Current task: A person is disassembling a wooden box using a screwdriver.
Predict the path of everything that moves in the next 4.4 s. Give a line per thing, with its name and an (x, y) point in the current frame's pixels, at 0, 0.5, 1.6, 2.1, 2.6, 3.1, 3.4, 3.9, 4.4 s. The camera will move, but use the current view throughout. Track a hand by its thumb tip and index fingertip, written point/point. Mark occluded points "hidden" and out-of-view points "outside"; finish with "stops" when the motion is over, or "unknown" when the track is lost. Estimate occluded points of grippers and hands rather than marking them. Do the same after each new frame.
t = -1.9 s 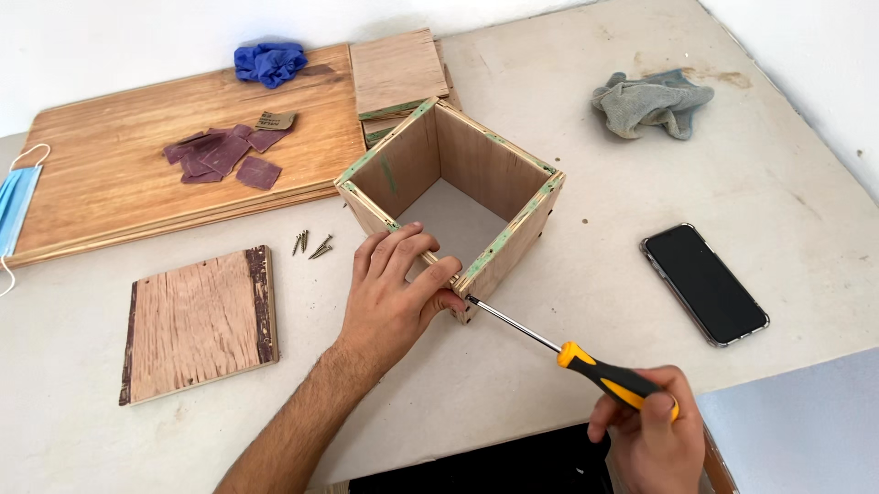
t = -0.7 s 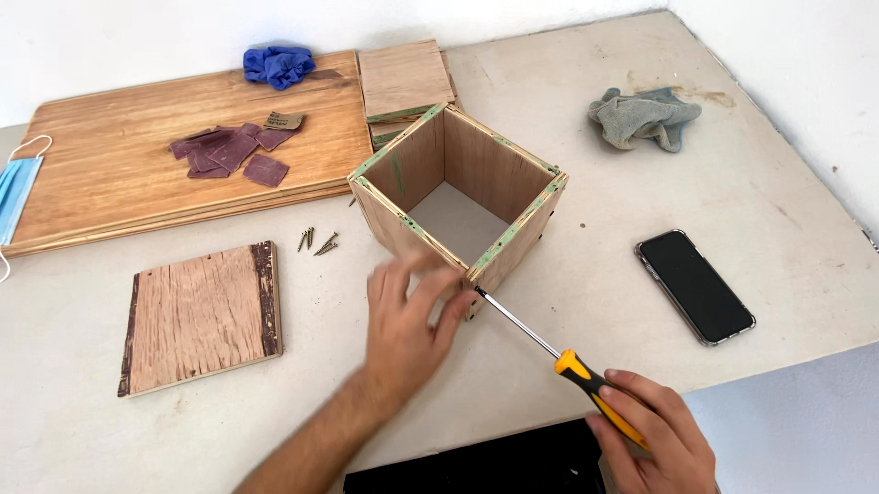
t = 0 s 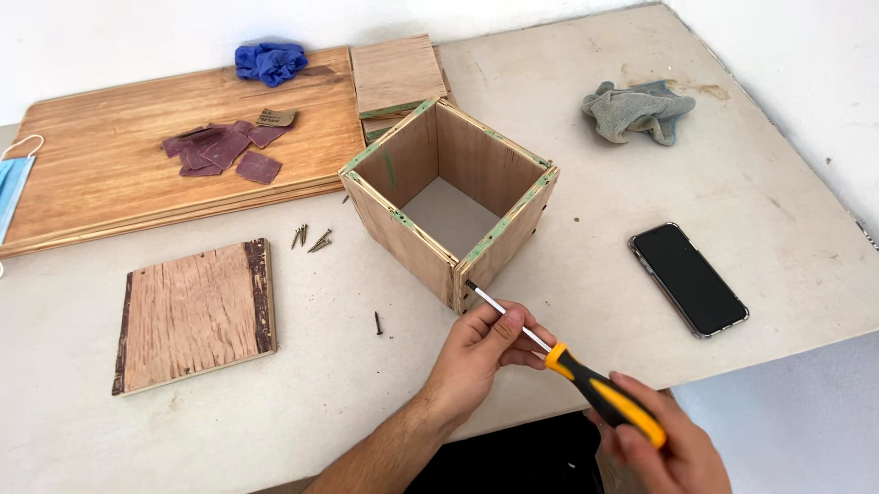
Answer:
yellow and black screwdriver: (563, 362) (562, 360) (530, 363) (524, 372) (522, 371) (520, 371) (520, 366) stops
left hand: (518, 310)/(532, 330) (505, 304)/(537, 318) (476, 302)/(515, 333) (468, 305)/(509, 334) (464, 306)/(507, 335) (488, 328)/(515, 324) (530, 366)/(528, 354) (530, 368)/(535, 340) (520, 371)/(530, 327)
right hand: (621, 425)/(612, 375) (611, 437)/(622, 380) (577, 443)/(559, 417) (572, 459)/(557, 397) (560, 454)/(560, 392) (573, 442)/(552, 392) (545, 439)/(554, 400) (553, 424)/(549, 399) (536, 450)/(573, 394)

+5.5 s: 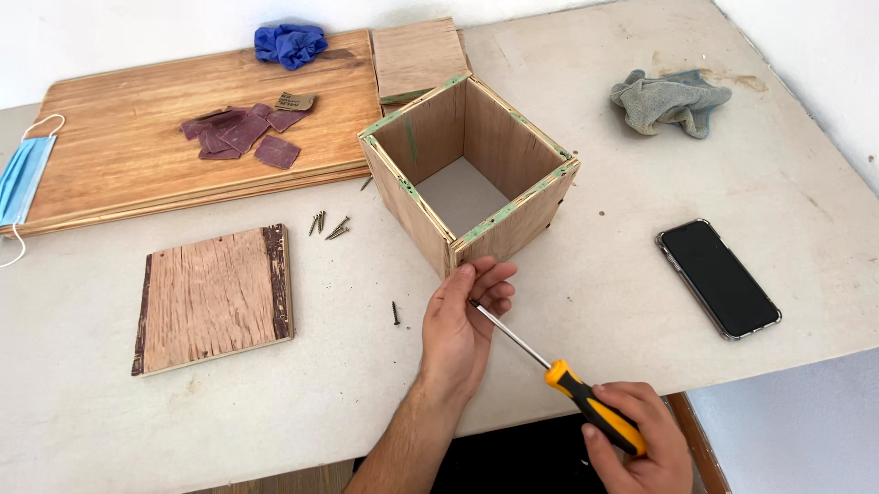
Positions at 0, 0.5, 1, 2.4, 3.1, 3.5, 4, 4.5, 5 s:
yellow and black screwdriver: (562, 377) (573, 376) (576, 376) (553, 362) (547, 357) stops
left hand: (467, 269)/(491, 263) (477, 271)/(497, 281) (474, 269)/(497, 283) (400, 317)/(381, 343) (427, 318)/(405, 332) (432, 320)/(411, 331) stops
right hand: (585, 425)/(592, 390) (598, 422)/(609, 389) (600, 421)/(613, 388) (594, 399)/(577, 371) (590, 391)/(565, 368) (587, 393)/(562, 370) (591, 390)/(565, 367) (589, 392)/(563, 368) (563, 418)/(564, 366)

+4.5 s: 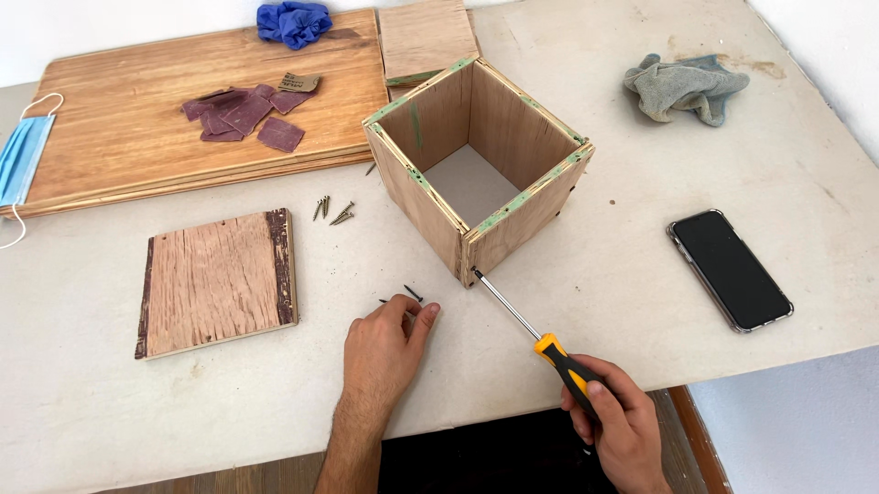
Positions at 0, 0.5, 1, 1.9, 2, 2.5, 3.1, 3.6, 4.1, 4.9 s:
yellow and black screwdriver: (549, 349) (548, 351) (547, 352) (542, 353) (541, 353) (544, 351) (540, 355) (534, 353) stops
left hand: (434, 310)/(417, 319) (435, 308)/(418, 319) (558, 358)/(561, 344) (567, 365)/(551, 343) (564, 368)/(556, 337) (563, 370)/(560, 329) (564, 371)/(559, 335) (556, 364)/(554, 334) (551, 365)/(553, 340) (550, 369)/(547, 333)
right hand: (593, 382)/(567, 358) (565, 408)/(568, 356) (611, 422)/(605, 360) (573, 430)/(594, 381) (617, 405)/(574, 376) (618, 412)/(580, 372) (570, 423)/(558, 404) (555, 424)/(566, 388) stops

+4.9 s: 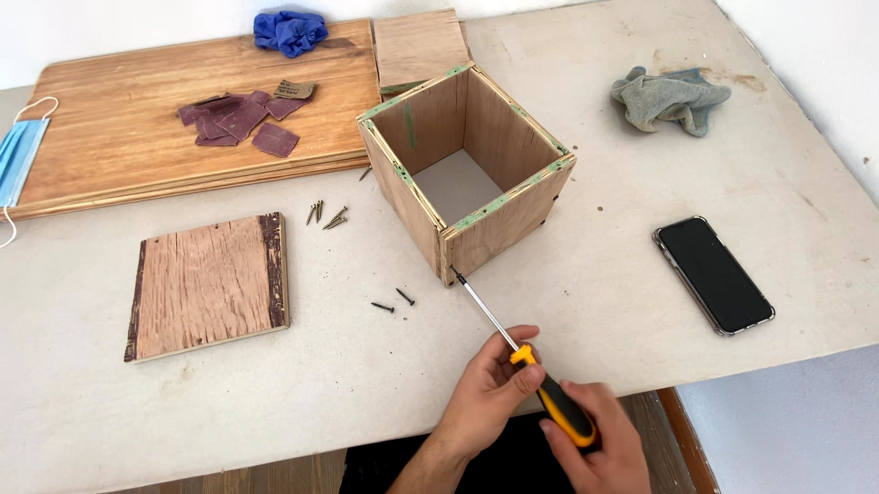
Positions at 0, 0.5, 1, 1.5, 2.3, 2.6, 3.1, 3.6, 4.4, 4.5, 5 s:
yellow and black screwdriver: (525, 358) (525, 361) (537, 360) (535, 363) (574, 349) (610, 289) (623, 279) (626, 271) (625, 271) (628, 267) (636, 262)
dark screw: (456, 272) (456, 272) (456, 272) (456, 272) (462, 279) (461, 277) (469, 281) (422, 317) (408, 282) stops
left hand: (541, 370)/(539, 335) (539, 363)/(544, 335) (531, 363)/(536, 325) (525, 357)/(529, 317) (462, 296)/(474, 278) (460, 284)/(473, 285) (476, 289)/(493, 283) (414, 310)/(433, 295) (401, 303)/(422, 280) (407, 302)/(425, 279) (427, 309)/(437, 305)
right hand: (546, 428)/(559, 386) (550, 432)/(561, 383) (557, 431)/(591, 379) (583, 407)/(558, 370) (600, 395)/(590, 365) (624, 328)/(629, 305) (639, 317)/(642, 293) (659, 300)/(648, 287) (635, 308)/(648, 278) (654, 289)/(635, 270) (646, 289)/(657, 261)

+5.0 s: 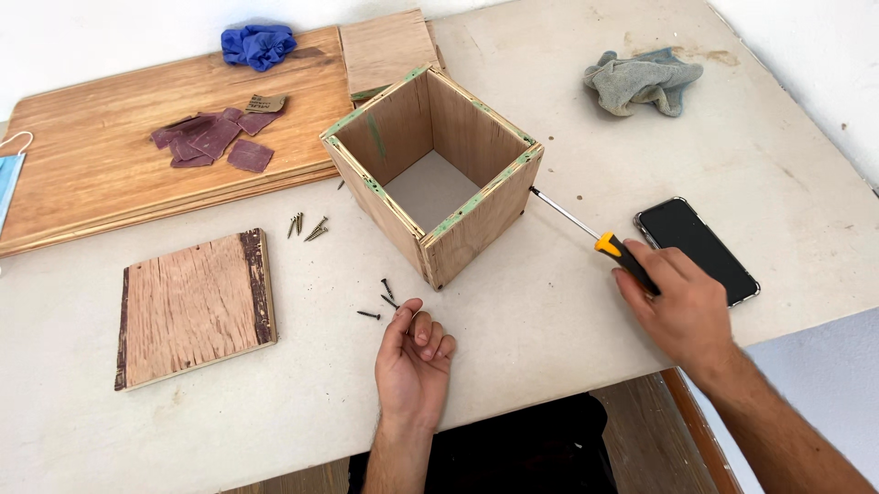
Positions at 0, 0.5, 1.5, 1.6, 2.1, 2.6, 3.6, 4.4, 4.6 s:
yellow and black screwdriver: (610, 246) (611, 243) (609, 242) (606, 244) (610, 242) (607, 241) (615, 229) stops
left hand: (407, 311)/(416, 306) (414, 315)/(423, 312) (414, 318)/(425, 315) (417, 317)/(426, 315) (419, 318)/(428, 315) (553, 287)/(547, 275) (611, 213)/(613, 234) (615, 222)/(617, 227) (615, 211)/(619, 223)
right hand: (622, 271)/(630, 244) (620, 269)/(628, 239) (625, 242)/(603, 269) (617, 252)/(598, 270) (627, 246)/(601, 274) (607, 262)/(617, 238) (639, 263)/(644, 232) (655, 246)/(634, 248) (645, 263)/(652, 227)

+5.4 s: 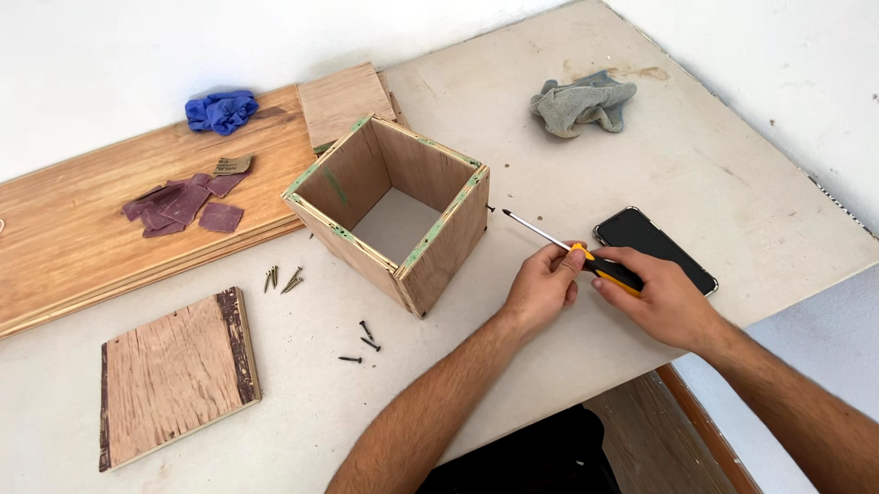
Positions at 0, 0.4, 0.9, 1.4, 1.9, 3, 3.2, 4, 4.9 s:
yellow and black screwdriver: (578, 254) (572, 253) (571, 252) (572, 253) (570, 252) (573, 254) (569, 255) (570, 264) (614, 288)
dark screw: (490, 207) (490, 207) (490, 207) (490, 207) (490, 207) (490, 207) (490, 207) (491, 211) (503, 297)
left hand: (581, 248)/(585, 250) (575, 241)/(575, 251) (571, 239)/(573, 254) (572, 244)/(575, 241) (564, 246)/(568, 242) (574, 245)/(568, 242) (567, 233)/(564, 244) (497, 205)/(522, 207) (498, 308)/(475, 334)
right hand: (597, 285)/(594, 253) (594, 273)/(589, 253) (596, 270)/(585, 254) (603, 264)/(586, 267) (602, 270)/(596, 269) (609, 273)/(608, 252) (595, 290)/(604, 259) (596, 292)/(598, 267) (624, 317)/(628, 294)

